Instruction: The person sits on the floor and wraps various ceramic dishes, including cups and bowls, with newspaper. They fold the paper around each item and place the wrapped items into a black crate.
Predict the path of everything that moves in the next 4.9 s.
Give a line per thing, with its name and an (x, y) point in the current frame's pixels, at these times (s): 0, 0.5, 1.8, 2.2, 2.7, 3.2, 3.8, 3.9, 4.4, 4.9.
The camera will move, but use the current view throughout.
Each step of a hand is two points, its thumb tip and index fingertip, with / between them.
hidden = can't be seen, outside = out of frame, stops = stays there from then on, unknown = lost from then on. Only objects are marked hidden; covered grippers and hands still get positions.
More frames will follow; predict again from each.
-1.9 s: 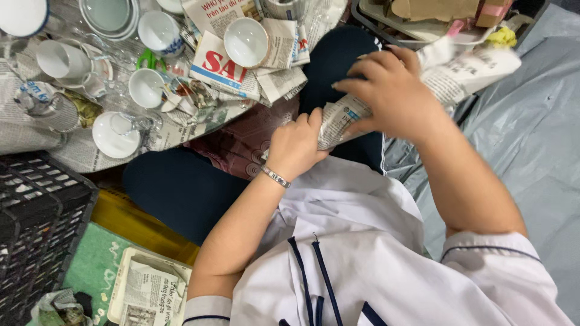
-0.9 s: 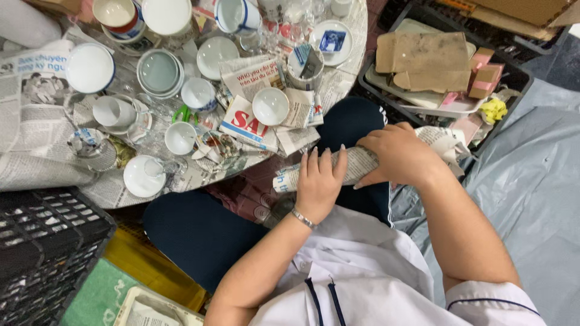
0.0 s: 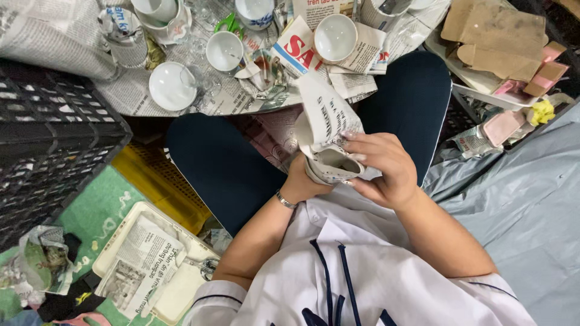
newspaper-wrapped tall glass: (328, 149) (325, 161) (332, 153) (330, 158) (329, 158) (332, 158) (334, 143) (330, 144) (345, 131) (362, 157)
left hand: (336, 184)/(329, 148) (329, 170)/(312, 139) (329, 171)/(313, 137) (325, 170)/(314, 138) (323, 172)/(319, 138) (325, 172)/(320, 138) (326, 165)/(318, 129) (319, 160)/(319, 125) (373, 151)/(393, 143) (342, 191)/(360, 192)
right hand: (346, 178)/(358, 156) (349, 173)/(372, 132) (369, 165)/(391, 153) (368, 180)/(364, 155) (354, 160)/(353, 152) (345, 196)/(353, 156) (350, 170)/(352, 144) (362, 171)/(370, 141) (361, 162)/(388, 111) (356, 158)/(409, 130)

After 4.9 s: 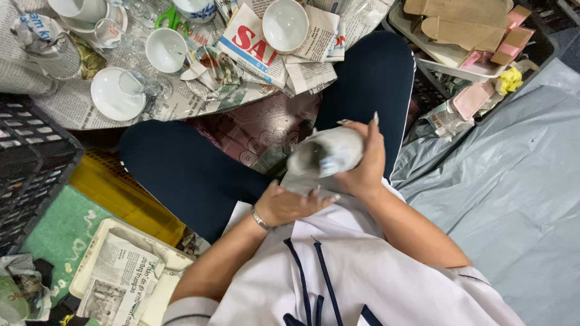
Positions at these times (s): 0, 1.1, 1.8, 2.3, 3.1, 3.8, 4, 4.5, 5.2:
newspaper-wrapped tall glass: (328, 152) (384, 175) (370, 166) (366, 160) (373, 153) (390, 159) (391, 158) (388, 156) (395, 164)
left hand: (317, 187)/(332, 188) (386, 185)/(389, 145) (377, 164)/(378, 140) (371, 151)/(369, 132) (385, 156)/(375, 129) (401, 163)/(392, 129) (398, 157)/(394, 126) (403, 166)/(393, 127) (389, 183)/(406, 145)
right hand: (325, 153)/(370, 120) (411, 206)/(411, 142) (380, 198)/(374, 158) (335, 171)/(364, 146) (373, 169)/(382, 143) (380, 181)/(385, 147) (376, 172)/(386, 149) (402, 160)/(389, 152) (394, 176)/(390, 166)

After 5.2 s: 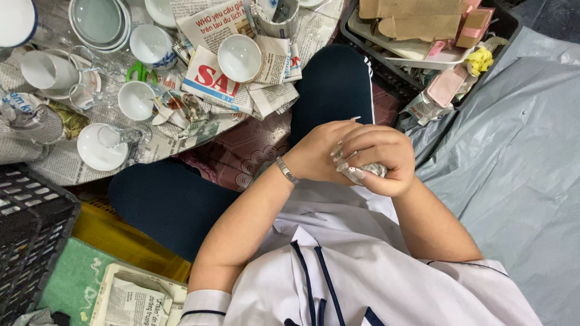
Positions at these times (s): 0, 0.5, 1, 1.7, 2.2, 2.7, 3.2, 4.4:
newspaper-wrapped tall glass: (361, 161) (361, 155) (360, 135) (335, 151) (298, 173) (306, 185) (260, 192) (8, 182)
left hand: (362, 180)/(369, 141) (361, 174)/(371, 145) (334, 180)/(292, 104) (339, 174)/(309, 130) (317, 194)/(302, 156) (270, 214)/(263, 184) (250, 188)/(236, 177) (34, 164)/outside
right hand: (358, 173)/(352, 165) (359, 158)/(346, 156) (407, 110)/(388, 114) (373, 114)/(358, 117) (294, 136)/(287, 131) (293, 118)/(282, 136) (256, 131)/(243, 143) (270, 147)/(261, 151)

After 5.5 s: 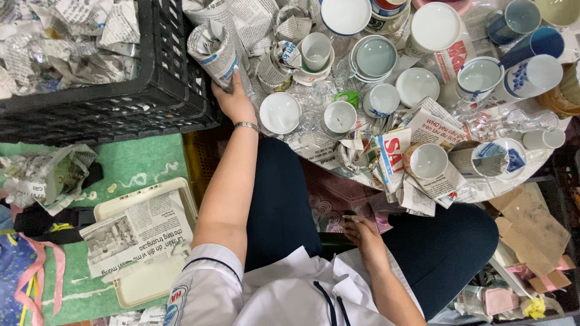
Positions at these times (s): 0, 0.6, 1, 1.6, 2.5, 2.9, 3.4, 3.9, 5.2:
newspaper-wrapped tall glass: (217, 59) (222, 56) (234, 53) (225, 52) (231, 57) (230, 50) (234, 54) (233, 57) (250, 53)
newspaper piece with red lettering: (392, 158) (392, 158) (392, 158) (392, 158) (392, 158) (392, 158) (392, 158) (392, 158) (393, 146)
left hand: (236, 71)/(213, 74) (241, 72)/(212, 73) (250, 77)/(219, 68) (244, 73)/(222, 68) (252, 81)/(233, 78) (255, 82)/(232, 77) (259, 87)/(234, 80) (260, 89)/(234, 81) (391, 168)/(378, 179)
right hand: (357, 221)/(349, 216) (354, 221)/(347, 216) (352, 222)/(346, 216) (349, 221)/(343, 215) (365, 221)/(359, 211) outside outside outside (415, 176)/(428, 162)

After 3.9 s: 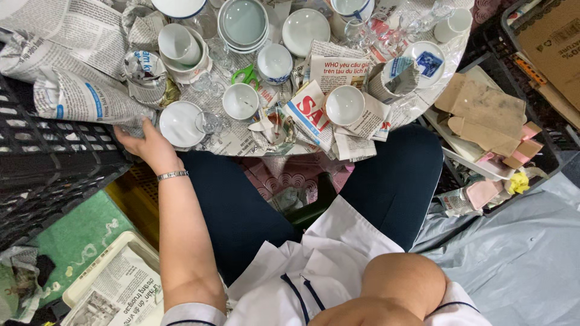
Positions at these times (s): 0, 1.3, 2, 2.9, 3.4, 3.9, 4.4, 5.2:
newspaper piece with red lettering: (310, 113) (309, 107) (315, 131) (325, 169) (325, 164) (307, 154) (310, 150) (322, 146)
left hand: (145, 119)/(114, 123) (317, 131)/(312, 146) (313, 153)/(317, 154) (306, 168)/(304, 176) (302, 163)/(302, 150) (292, 163)/(290, 162) (295, 164)/(297, 161) (237, 144)/(228, 136)
right hand: outside (340, 129)/(346, 109) (340, 130)/(345, 109) (339, 164)/(341, 152) (351, 153)/(355, 144) (327, 194)/(350, 126) (338, 156)/(340, 135) (359, 138)/(353, 135)

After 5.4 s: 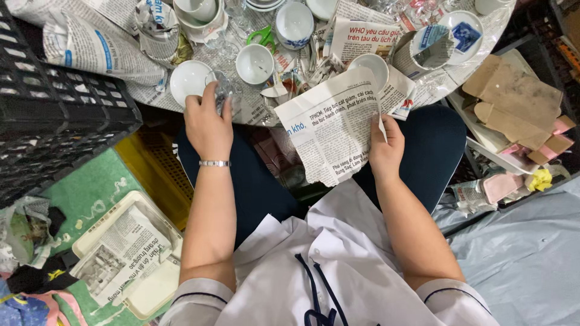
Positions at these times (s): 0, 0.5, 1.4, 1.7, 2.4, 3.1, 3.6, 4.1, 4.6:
newspaper piece with red lettering: (332, 125) (371, 158) (432, 180) (425, 175) (418, 176) (416, 175) (416, 173) (420, 174) (412, 179)
small clear stemmed glass: (220, 87) (227, 92) (419, 207) (415, 198) (419, 198) (415, 198) (417, 193) (418, 194) (417, 199)
left hand: (228, 99)/(214, 83) (224, 96)/(217, 94) (396, 203)/(396, 195) (396, 197)/(393, 189) (385, 209)/(408, 191) (372, 201)/(388, 204) (385, 202)/(398, 195) (377, 194)/(377, 191) (382, 199)/(381, 197)
right hand: (375, 119)/(369, 117) (405, 143)/(410, 140) (463, 178)/(492, 160) (405, 232)/(417, 217) (415, 216)/(421, 200) (422, 208)/(428, 192) (418, 208)/(427, 191) (413, 216)/(430, 191) (421, 208)/(426, 195)

